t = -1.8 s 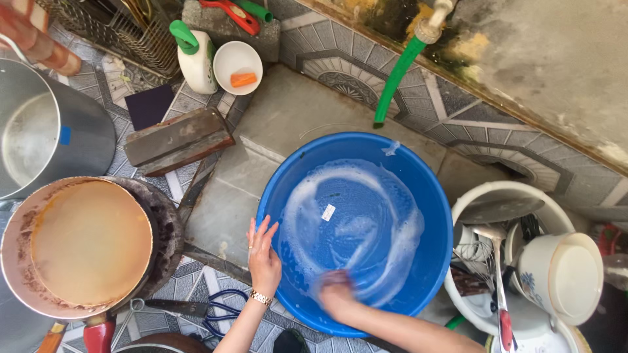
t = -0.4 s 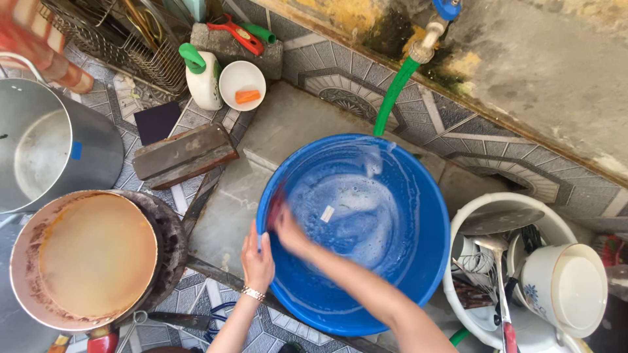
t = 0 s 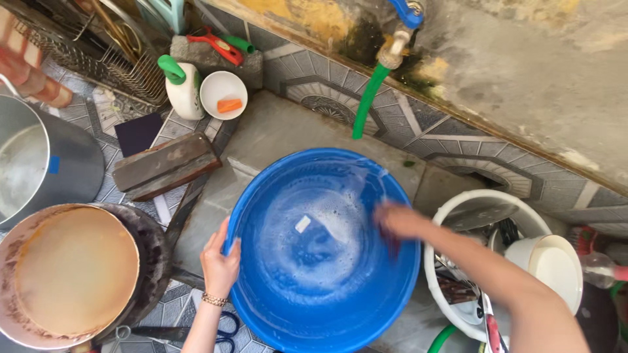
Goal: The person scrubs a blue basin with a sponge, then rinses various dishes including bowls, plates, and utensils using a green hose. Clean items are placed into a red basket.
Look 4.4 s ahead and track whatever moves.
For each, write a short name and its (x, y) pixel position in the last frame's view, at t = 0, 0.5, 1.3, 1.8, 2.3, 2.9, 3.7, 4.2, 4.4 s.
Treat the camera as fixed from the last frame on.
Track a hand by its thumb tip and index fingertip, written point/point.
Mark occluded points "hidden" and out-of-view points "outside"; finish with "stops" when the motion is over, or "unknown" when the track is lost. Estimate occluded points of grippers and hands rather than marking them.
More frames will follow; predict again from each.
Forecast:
blue plastic basin: (323, 250) (337, 230) (347, 231) (351, 240) (337, 240) (337, 228) (370, 240) (311, 217) (313, 209)
dark red scrubbing sponge: (389, 231) (374, 224) (348, 248) (355, 225) (333, 154) (348, 198) (368, 257) (364, 262) (349, 252)
left hand: (238, 235)/(229, 211) (256, 235)/(246, 210) (275, 254)/(257, 230) (278, 267)/(261, 240) (258, 280)/(243, 250) (274, 270)/(255, 247) (315, 326)/(340, 319) (251, 268)/(232, 249) (262, 262)/(242, 243)
right hand: (384, 229)/(375, 223) (369, 250)/(363, 227) (329, 266)/(342, 242) (354, 225)/(359, 207) (353, 181)/(335, 165) (262, 269)/(253, 257) (379, 278)/(376, 273) (402, 287)/(393, 273) (403, 291)/(391, 267)

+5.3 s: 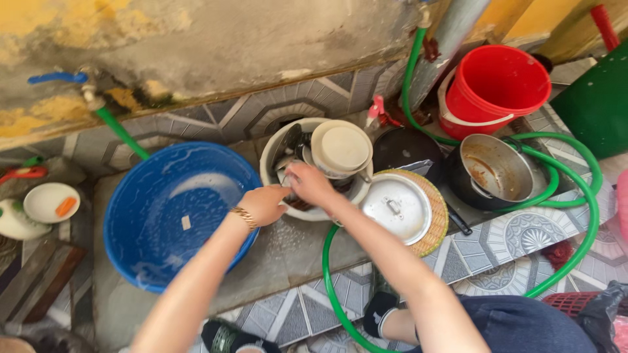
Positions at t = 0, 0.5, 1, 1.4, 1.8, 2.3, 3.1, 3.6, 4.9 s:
long green hose: (334, 299) (334, 299) (317, 236) (312, 255) (351, 277) (343, 266) (326, 256) (317, 275) (334, 264)
blue tap handle: hidden outside outside (416, 9) (416, 9) (416, 9) (416, 9) hidden hidden
left hand: (282, 208)/(288, 189) (314, 253)/(310, 248) (325, 241)/(324, 241) (295, 239)/(296, 243) (315, 223)/(317, 234) (296, 176)/(285, 161) (308, 190)/(304, 181) (303, 175)/(302, 170) (317, 167)/(318, 169)
right hand: (295, 178)/(292, 173) (393, 40)/(390, 15) (408, 21)/(410, 25) (399, 59)/(399, 50) (374, 176)/(374, 173) (366, 192)/(366, 190) (299, 164)/(297, 164) (310, 194)/(324, 184) (321, 168)/(316, 179)

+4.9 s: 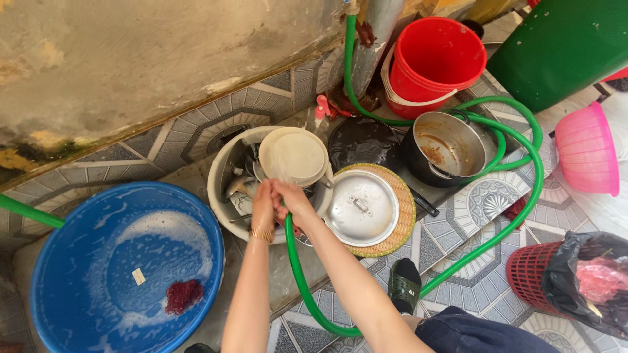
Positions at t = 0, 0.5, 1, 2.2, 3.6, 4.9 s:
long green hose: (308, 299) (318, 298) (329, 308) (256, 294) stops
pink plastic colander: (587, 149) (587, 149) (587, 149) (587, 149) (581, 147) (299, 147)
clear plastic tub with yellow residue: hidden hidden hidden hidden (592, 158) (269, 160)
left hand: (272, 182)/(275, 183) (280, 200)/(279, 190) (253, 190)/(260, 185) (276, 190)/(258, 170) (445, 203)/(447, 196) (245, 178)/(220, 177)
right hand: (276, 183)/(274, 195) (274, 177)/(271, 179) (271, 213)/(272, 193) (334, 196)/(322, 186) (549, 167)/(572, 169) (382, 197)/(372, 195)

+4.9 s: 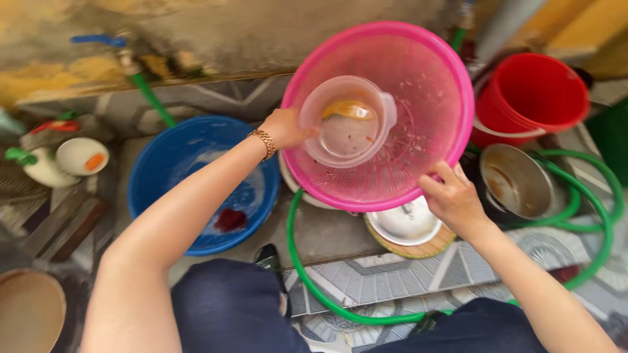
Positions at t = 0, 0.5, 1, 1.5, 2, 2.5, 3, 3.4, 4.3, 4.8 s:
pink plastic colander: (378, 116) (248, 128) (243, 133) (225, 152) (228, 159) (223, 166) (222, 158) (226, 156) (262, 121) (468, 64)
clear plastic tub with yellow residue: (345, 122) (252, 148) (151, 203) (115, 269) (86, 241) (113, 200) (116, 205) (124, 209) stops
left hand: (317, 134)/(297, 127) (229, 172)/(215, 175) (159, 240)/(164, 240) (141, 274)/(144, 275) (105, 256)/(98, 269) (132, 212)/(124, 222) (140, 221)/(136, 229) (133, 225)/(135, 231) (187, 172)/(179, 158) (245, 166)/(247, 153)
right hand: (430, 190)/(422, 184) (323, 177)/(311, 173) (319, 183)/(306, 177) (291, 195)/(288, 189) (291, 201)/(288, 196) (285, 210)/(280, 202) (282, 204)/(279, 196) (289, 205)/(282, 198) (319, 192)/(313, 185) (489, 123)/(499, 117)

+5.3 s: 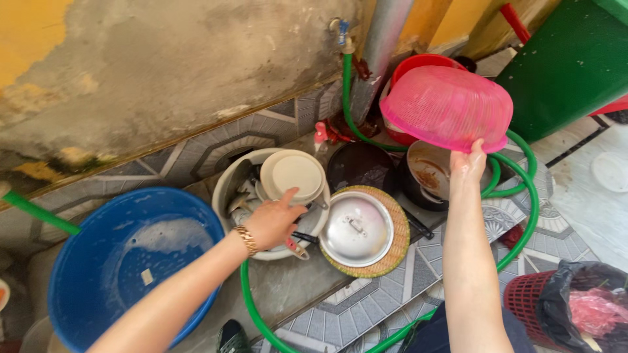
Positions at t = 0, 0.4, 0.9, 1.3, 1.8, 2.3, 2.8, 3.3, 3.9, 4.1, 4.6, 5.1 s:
long green hose: (255, 316) (255, 316) (255, 316) (255, 316) (255, 316) outside outside (259, 317) (266, 352) outside (276, 333) (275, 335)
pink plastic colander: (446, 108) (484, 63) (441, 85) (441, 85) (441, 85) (441, 85) (441, 85) (441, 85) hidden hidden hidden hidden
left hand: (292, 228)/(302, 211) (346, 237)/(348, 222) (246, 229)/(241, 226) (274, 218)/(267, 211) (356, 203)/(358, 200) (245, 240)/(237, 244) (259, 255)/(252, 258) (243, 252)/(244, 254) (218, 274)/(215, 272) (226, 268)/(226, 271) (178, 256)/(184, 254) (129, 321)/(119, 312)
right hand: (486, 130)/(481, 121) (462, 107)/(465, 102) (391, 143)/(391, 127) (325, 207)/(322, 201) (363, 224)/(362, 215) (309, 233)/(307, 226) (252, 233)/(251, 230) (231, 248)/(234, 246) (210, 278)/(201, 270) (213, 266)/(208, 262) (187, 284)/(176, 278) (203, 268)/(185, 241)

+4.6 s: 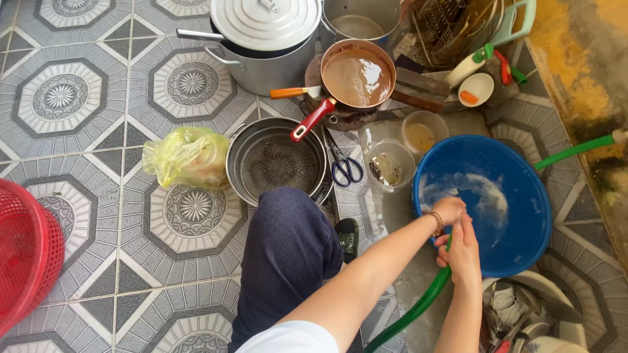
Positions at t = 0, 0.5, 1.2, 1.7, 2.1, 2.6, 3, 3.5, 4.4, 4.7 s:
long green hose: (417, 309) (390, 286) (421, 254) (406, 249) (391, 244) (368, 237) stops
red plastic basket: (25, 255) (25, 255) (25, 255) (25, 255) (25, 255) (13, 329) (30, 236) (175, 81) (239, 134) (247, 139)
left hand: (470, 210)/(468, 215) (448, 181)/(454, 173) (319, 189)/(321, 179) (173, 240)/(169, 233) (125, 292)/(88, 286) (153, 307)/(143, 294) (135, 292)/(123, 294) (227, 229)/(236, 219) (259, 243)/(264, 237) (252, 239)/(253, 237)
right hand: (460, 225)/(462, 214) (452, 230)/(481, 219) (420, 224)/(439, 206) (324, 165)/(316, 152) (296, 178)/(286, 168) (322, 190)/(316, 183) (332, 173)/(328, 159) (307, 138)/(306, 133) (380, 171)/(383, 154) (377, 170)/(381, 153)

